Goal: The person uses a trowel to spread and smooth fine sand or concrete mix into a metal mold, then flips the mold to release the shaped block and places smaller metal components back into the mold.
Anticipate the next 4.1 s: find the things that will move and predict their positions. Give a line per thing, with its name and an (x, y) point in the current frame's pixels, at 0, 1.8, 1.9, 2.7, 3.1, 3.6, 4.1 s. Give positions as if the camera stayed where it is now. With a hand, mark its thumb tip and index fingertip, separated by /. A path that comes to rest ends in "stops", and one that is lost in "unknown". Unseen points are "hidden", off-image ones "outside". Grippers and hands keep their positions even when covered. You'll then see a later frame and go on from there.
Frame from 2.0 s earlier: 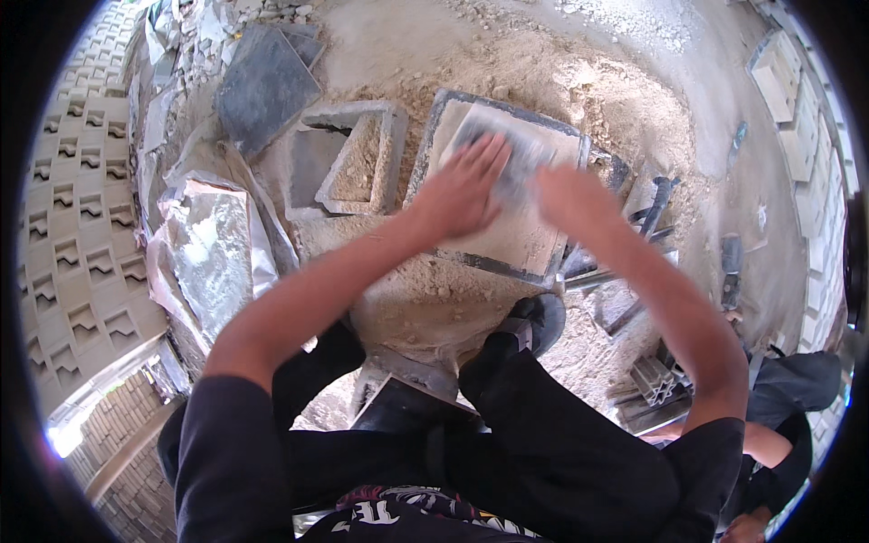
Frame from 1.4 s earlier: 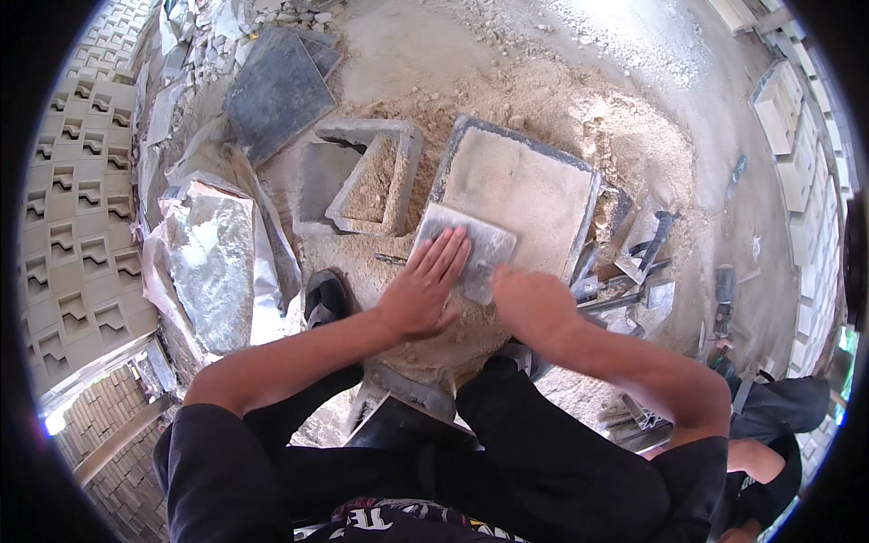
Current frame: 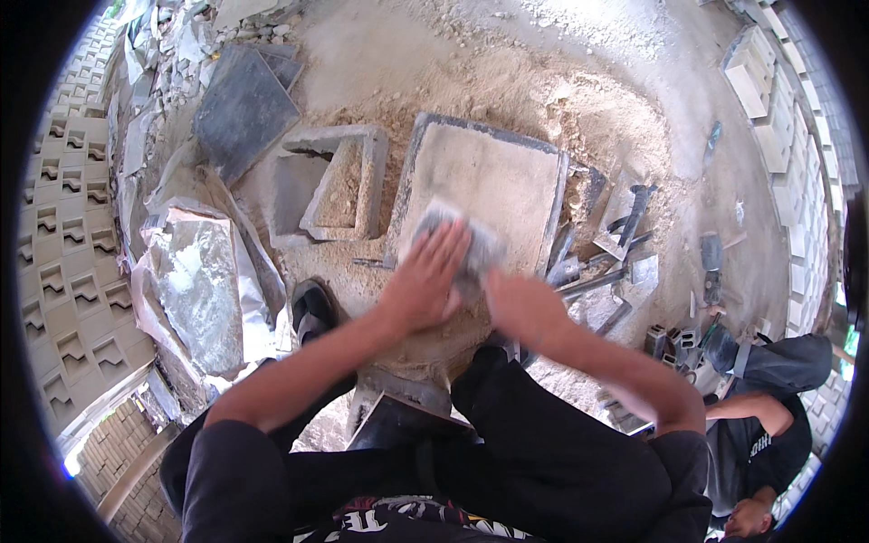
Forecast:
rectangular metal trowel with dark handle: (471, 250) (553, 120) (557, 117) (549, 138) (470, 302) (562, 276) (566, 276)
left hand: (458, 281)/(463, 225) (546, 151)/(544, 110) (552, 138)/(547, 99) (545, 161)/(542, 119) (459, 341)/(457, 284) (556, 323)/(556, 262) (558, 331)/(560, 278)
right hand: (496, 282)/(500, 280) (569, 161)/(584, 174) (575, 144)/(588, 155) (566, 169)/(578, 182) (502, 333)/(508, 329) (583, 311)/(590, 309) (586, 318)/(592, 317)

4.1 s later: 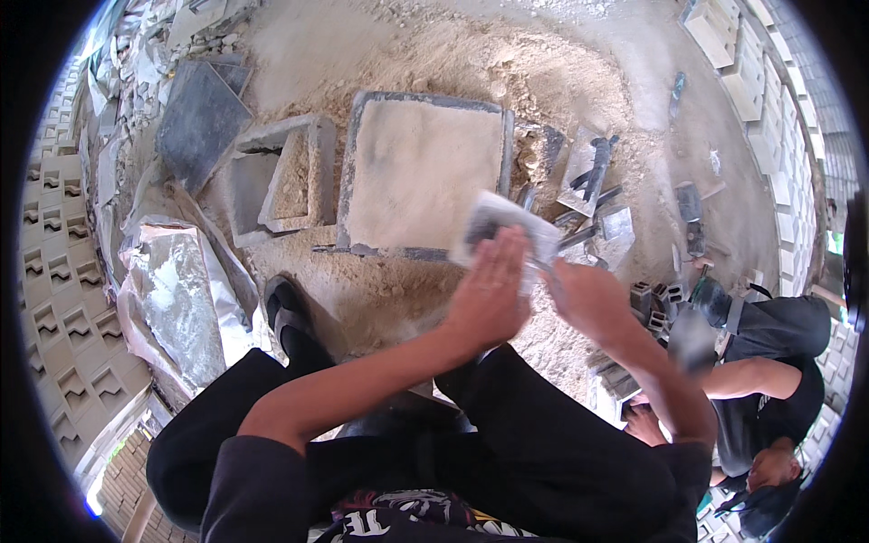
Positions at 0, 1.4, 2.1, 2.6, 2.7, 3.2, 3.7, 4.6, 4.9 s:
rectangular metal trowel with dark handle: (527, 238) (455, 205) (407, 156) (559, 173) (550, 165) (512, 52) (530, 143) (569, 159) (529, 85)
left hand: (526, 296)/(520, 239) (467, 256)/(442, 198) (443, 190)/(396, 138) (564, 237)/(539, 170) (512, 225)/(483, 154) (362, 149)/(331, 112) (529, 180)/(508, 129) (570, 190)/(560, 152) (400, 124)/(385, 100)
right hand: (554, 279)/(562, 277) (484, 229)/(492, 226) (454, 181)/(458, 174) (594, 195)/(601, 191) (581, 166)/(584, 163) (554, 66)/(572, 64) (553, 160)/(571, 162) (593, 179)/(610, 181) (563, 120)/(576, 127)

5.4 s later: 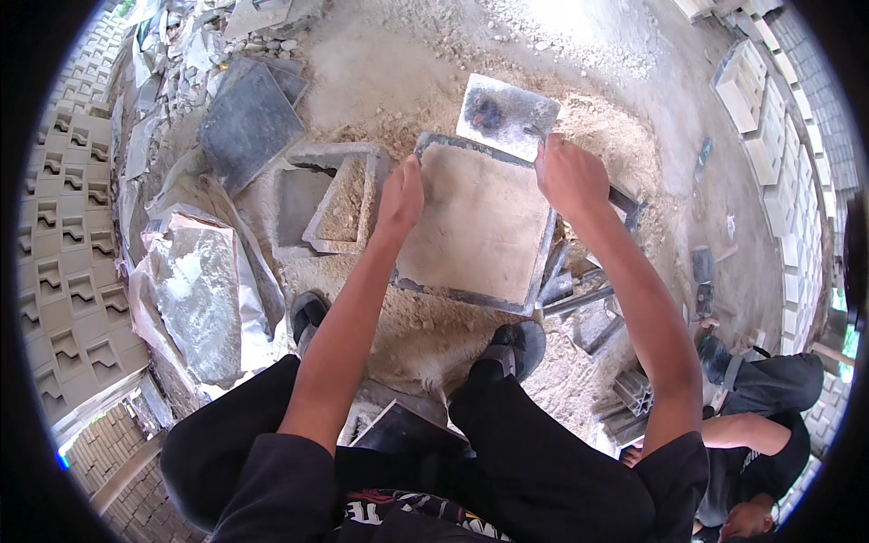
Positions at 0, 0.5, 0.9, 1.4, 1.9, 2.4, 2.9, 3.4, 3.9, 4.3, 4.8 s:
rectangular metal trowel with dark handle: (512, 119) (479, 115) (462, 111) (556, 82) (596, 106) (465, 97) (400, 143) (390, 204) (525, 64) (600, 133) (461, 264)
left hand: (409, 155)/(414, 164) (411, 156)/(418, 166) (408, 156)/(417, 165) (486, 161)/(452, 126) (434, 144)/(425, 112) (349, 150)/(340, 134) (381, 176)/(384, 188) (381, 251)/(382, 253) (425, 226)/(388, 192) (551, 262)/(549, 214) (380, 223)/(365, 184)
right hand: (551, 155)/(559, 155) (518, 146)/(526, 150) (504, 137)/(511, 140) (582, 118)/(586, 134) (611, 144)/(615, 163) (514, 117)/(520, 117) (444, 118)/(440, 108) (440, 167)/(423, 162) (557, 111)/(565, 120) (607, 174)/(611, 191) (498, 282)/(514, 282)

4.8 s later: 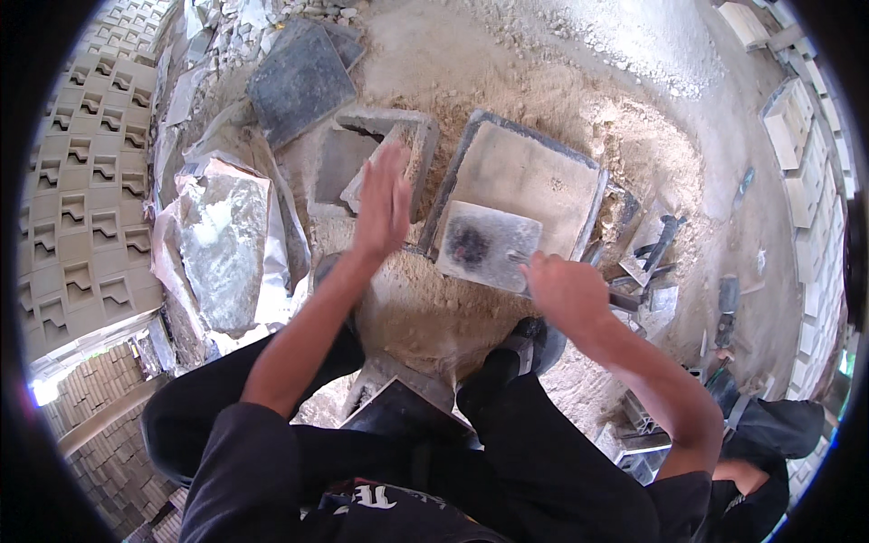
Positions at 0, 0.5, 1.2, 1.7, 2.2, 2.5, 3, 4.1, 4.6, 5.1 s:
rectangular metal trowel with dark handle: (494, 248) (505, 95) (480, 166) (515, 240) (572, 222) (574, 229) (549, 285) (527, 146) (534, 284) (637, 151)
left hand: (419, 194)/(410, 154) (492, 123)/(494, 92) (453, 228)/(460, 174) (496, 282)/(501, 233) (549, 264)/(565, 218) (551, 273)/(565, 227) (523, 323)/(543, 273) (517, 185)/(515, 140) (516, 319)/(529, 266) (610, 152)/(602, 108)
right hand: (529, 271)/(545, 275) (536, 117)/(539, 121) (501, 206)/(513, 219) (537, 271)/(541, 274) (583, 254)/(592, 271) (586, 260)/(596, 275) (562, 310)/(572, 325) (547, 184)/(555, 188) (543, 308)/(554, 318) (643, 177)/(650, 200)

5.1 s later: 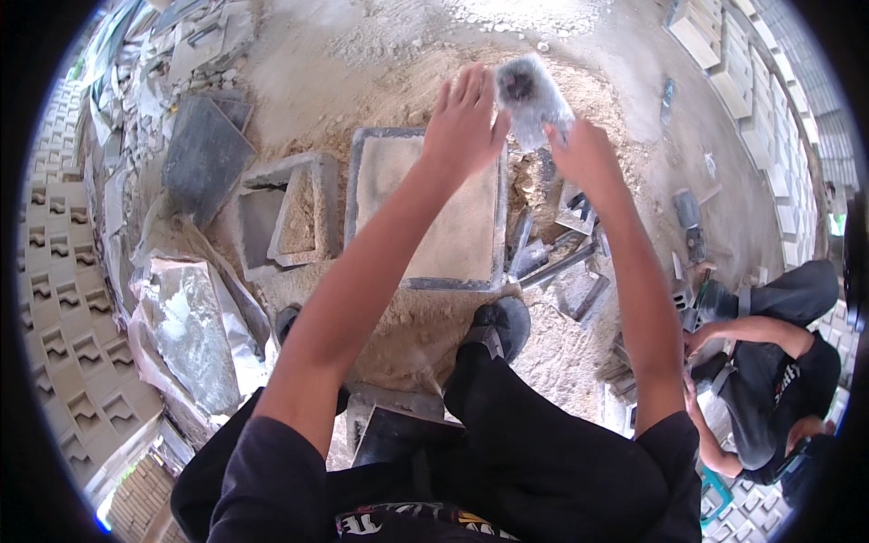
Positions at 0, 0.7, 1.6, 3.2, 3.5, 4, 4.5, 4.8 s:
rectangular metal trowel with dark handle: (535, 106) (537, 188) (462, 238) (440, 269) (476, 122) (483, 202) (487, 279) (510, 156)
left hand: (505, 118)/(485, 77) (431, 125)/(434, 95) (458, 260)/(438, 206) (438, 296)/(423, 247) (473, 149)/(462, 113) (472, 229)/(466, 182) (473, 297)/(472, 248) (495, 177)/(494, 138)
right hand: (549, 130)/(566, 150) (554, 218)/(567, 240) (483, 264)/(490, 270) (462, 291)/(477, 293) (498, 163)/(510, 171) (502, 244)/(511, 246) (501, 307)/(514, 317) (521, 192)/(535, 205)

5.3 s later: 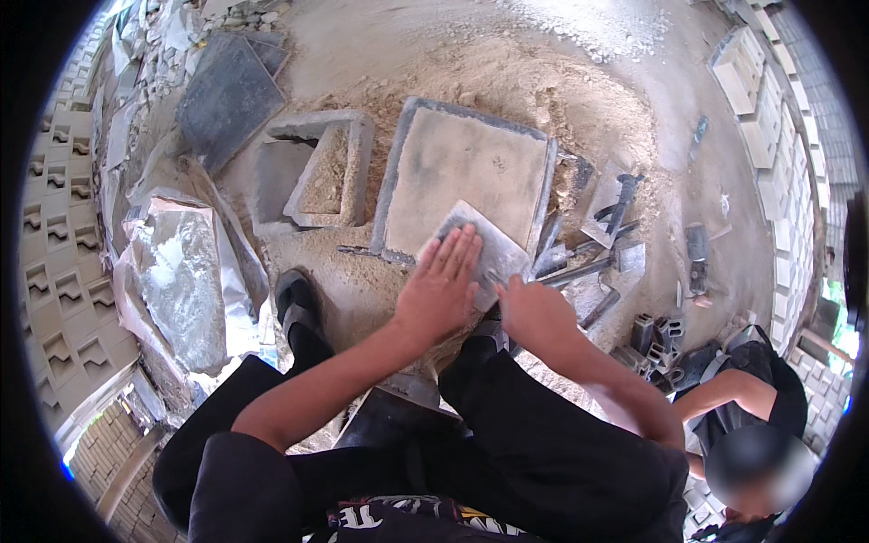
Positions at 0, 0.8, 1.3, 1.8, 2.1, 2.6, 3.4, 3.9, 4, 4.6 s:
rectangular metal trowel with dark handle: (489, 257) (606, 280) (478, 233) (560, 203) (501, 190) (541, 160) (637, 273) (645, 246) stops
left hand: (469, 283)/(472, 236) (597, 298)/(596, 254) (478, 266)/(473, 216) (559, 237)/(555, 185) (503, 220)/(493, 172) (540, 182)/(530, 137) (563, 265)/(583, 255) (432, 137)/(415, 100) (423, 143)/(399, 108) (448, 157)/(414, 114)
right hand: (501, 291)/(515, 297) (620, 304)/(633, 309) (511, 267)/(516, 266) (576, 243)/(592, 251) (516, 229)/(530, 229) (565, 206)/(570, 212) (632, 300)/(638, 312) (580, 242)/(613, 227) (539, 230)/(571, 208) (510, 176)/(553, 152)

